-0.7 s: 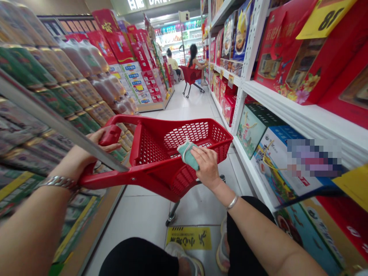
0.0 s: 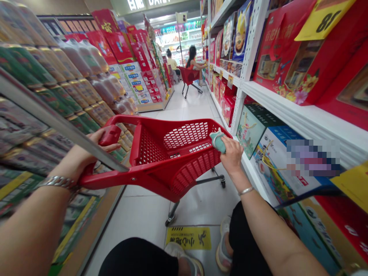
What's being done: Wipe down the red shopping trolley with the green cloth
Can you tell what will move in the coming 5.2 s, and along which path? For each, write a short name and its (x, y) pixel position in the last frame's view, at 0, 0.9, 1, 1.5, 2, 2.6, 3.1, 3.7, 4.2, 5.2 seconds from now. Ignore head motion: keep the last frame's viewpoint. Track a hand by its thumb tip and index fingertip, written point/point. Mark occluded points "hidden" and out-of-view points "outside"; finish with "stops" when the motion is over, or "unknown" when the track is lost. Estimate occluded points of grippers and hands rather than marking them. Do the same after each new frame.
green cloth: (218, 141) (163, 167) (163, 167) (187, 155) (215, 141) (201, 146) (169, 161) (189, 154) (210, 144) (168, 162)
right hand: (225, 149)/(220, 138) (175, 173)/(164, 166) (174, 173)/(163, 166) (196, 161)/(187, 151) (221, 149)/(217, 138) (209, 153)/(203, 142) (179, 167)/(169, 159) (198, 159)/(189, 150) (218, 151)/(212, 140) (179, 168)/(169, 160)

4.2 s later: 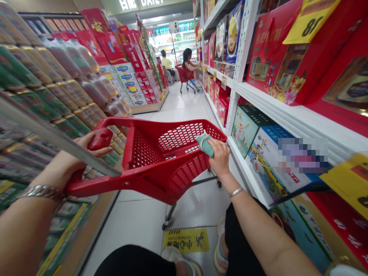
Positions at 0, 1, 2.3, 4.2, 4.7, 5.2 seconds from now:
green cloth: (205, 145) (162, 165) (205, 146) (198, 149) (164, 166) (178, 159)
right hand: (213, 152)/(207, 141) (174, 170)/(164, 163) (213, 152)/(206, 142) (205, 155)/(198, 144) (175, 171)/(165, 162) (187, 164)/(177, 155)

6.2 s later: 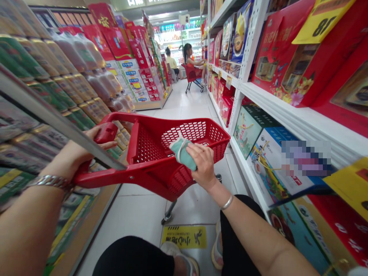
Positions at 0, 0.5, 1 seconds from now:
green cloth: (184, 153) (145, 171) (198, 152)
right hand: (194, 159)/(185, 148) (161, 177)/(145, 166) (208, 160)/(198, 150)

